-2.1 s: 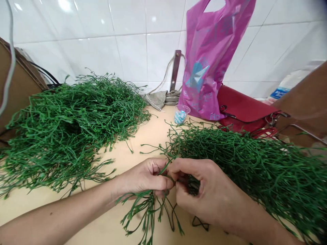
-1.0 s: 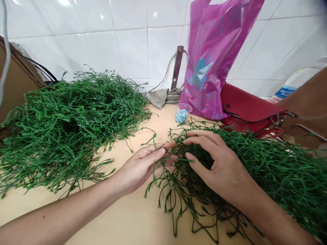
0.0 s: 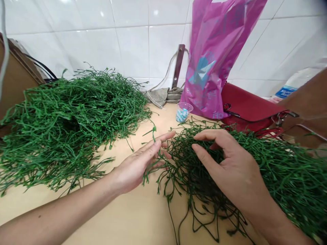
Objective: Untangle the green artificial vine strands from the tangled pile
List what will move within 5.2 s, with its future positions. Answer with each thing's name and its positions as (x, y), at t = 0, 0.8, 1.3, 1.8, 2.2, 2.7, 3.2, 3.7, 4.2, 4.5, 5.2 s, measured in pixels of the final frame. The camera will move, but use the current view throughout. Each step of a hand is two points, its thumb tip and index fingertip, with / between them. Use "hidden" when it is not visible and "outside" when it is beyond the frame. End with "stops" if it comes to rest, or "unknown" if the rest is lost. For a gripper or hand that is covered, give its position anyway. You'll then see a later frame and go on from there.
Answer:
bunch of green vine strands: (158, 162) (168, 172) (166, 171) (158, 170) (162, 171) (168, 171) (168, 172) (162, 169) (166, 177) (169, 184) (160, 178)
left hand: (162, 139)/(172, 134) (182, 164)/(171, 161) (176, 154)/(169, 157) (177, 159)/(173, 156) (177, 154)/(173, 157) (181, 163)/(178, 160) (177, 157)/(174, 155) (182, 153)/(173, 156) (185, 159)/(175, 165) (186, 167)/(176, 168) (181, 162)/(174, 164)
right hand: (193, 145)/(190, 144) (178, 154)/(175, 161) (176, 159)/(175, 159) (175, 159)/(174, 170) (176, 161)/(173, 164) (179, 159)/(183, 161) (184, 151)/(186, 153) (184, 158)/(181, 168) (183, 166)/(192, 164) (187, 171)/(200, 165) (182, 165)/(178, 168)

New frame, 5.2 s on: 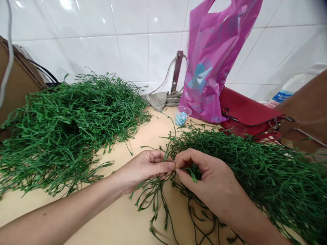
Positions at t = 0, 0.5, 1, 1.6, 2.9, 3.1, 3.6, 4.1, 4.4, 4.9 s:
bunch of green vine strands: (158, 182) (159, 188) (160, 174) (167, 186) (173, 171) (171, 170) (171, 170) (172, 170) (174, 171) (173, 174)
left hand: (179, 166)/(173, 168) (183, 175)/(167, 174) (174, 158)/(167, 164) (173, 155)/(171, 170) (175, 158)/(180, 155) (180, 165)/(176, 163) (178, 163)/(173, 167) (175, 161)/(173, 163) (178, 166)/(173, 166) (179, 166)/(172, 173)
right hand: (180, 169)/(176, 172) (191, 172)/(197, 171) (177, 161)/(174, 156) (174, 171)/(176, 186) (175, 164)/(173, 166) (190, 149)/(182, 159) (179, 167)/(178, 164) (183, 156)/(183, 164) (178, 165)/(178, 168) (183, 171)/(185, 179)

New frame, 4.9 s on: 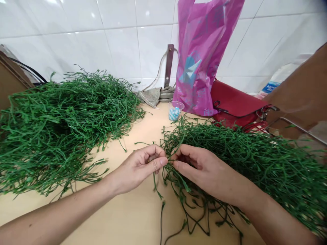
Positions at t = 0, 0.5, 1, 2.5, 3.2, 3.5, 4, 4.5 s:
bunch of green vine strands: (165, 167) (165, 166) (157, 161) (150, 153) (160, 167) (145, 192) (156, 161) (159, 163)
left hand: (169, 158)/(163, 166) (164, 158)/(161, 164) (159, 147)/(152, 155) (152, 142)/(147, 149) (163, 158)/(161, 162) (161, 176)/(152, 181) (161, 148)/(158, 152) (164, 156)/(161, 153)
right hand: (174, 163)/(176, 171) (176, 164)/(176, 167) (193, 144)/(180, 139) (187, 155)/(191, 164) (165, 157)/(167, 169) (163, 179)/(174, 201) (180, 151)/(175, 152) (163, 157)/(160, 161)

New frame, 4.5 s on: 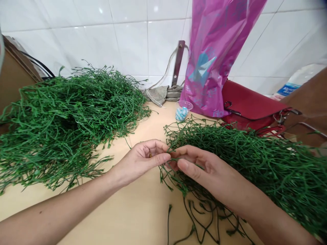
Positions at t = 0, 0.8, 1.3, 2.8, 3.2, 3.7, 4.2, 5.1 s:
bunch of green vine strands: (168, 165) (171, 163) (172, 165) (170, 158) (171, 162) (167, 150) (168, 153) (170, 163)
left hand: (174, 158)/(169, 154) (170, 165)/(171, 159) (173, 169)/(167, 173) (173, 154)/(165, 153) (174, 159)/(168, 156) (167, 146)/(161, 149) (169, 151)/(163, 151) (174, 163)/(171, 160)
right hand: (173, 159)/(169, 162) (171, 163)/(172, 166) (177, 163)/(174, 170) (196, 144)/(191, 148) (181, 155)/(177, 154) (190, 146)/(188, 148) (187, 152)/(183, 144) (178, 157)/(175, 165)

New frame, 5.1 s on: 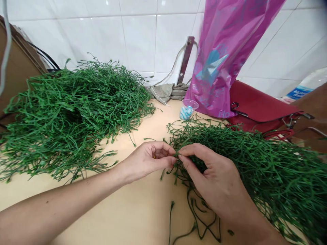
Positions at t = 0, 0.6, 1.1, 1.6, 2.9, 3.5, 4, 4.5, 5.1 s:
bunch of green vine strands: (175, 161) (174, 161) (170, 164) (174, 144) (172, 148) hidden hidden hidden hidden
left hand: (180, 161)/(176, 158) (175, 163)/(172, 167) (176, 152)/(172, 156) (179, 150)/(178, 158) (175, 156)/(178, 142) (129, 116)/(135, 108) (182, 176)/(185, 145) (182, 182)/(188, 154) (133, 99)/(134, 93)
right hand: (184, 156)/(180, 164) (180, 159)/(180, 169) (190, 154)/(191, 165) (189, 152)/(190, 165) (194, 227)/(172, 218) (149, 152)/(144, 138) (176, 151)/(167, 143) (176, 149)/(167, 143) (178, 148)/(169, 143)

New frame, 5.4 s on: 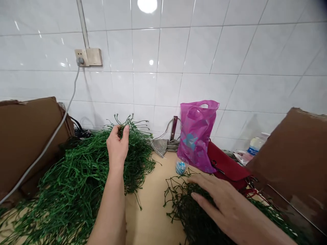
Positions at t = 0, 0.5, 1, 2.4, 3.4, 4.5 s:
bunch of green vine strands: (128, 129) (151, 148) (150, 151) (154, 144) (135, 146) (174, 174)
left hand: (128, 127)/(126, 129) (151, 141)/(151, 146) (149, 146)/(149, 152) (149, 126)/(151, 128) (135, 126)/(136, 124) (188, 160)/(186, 164)
right hand: (194, 189)/(186, 181) (182, 160)/(182, 147) (179, 159)/(177, 162) (151, 177)/(151, 176) (171, 199)/(158, 174) (187, 160)/(182, 157)

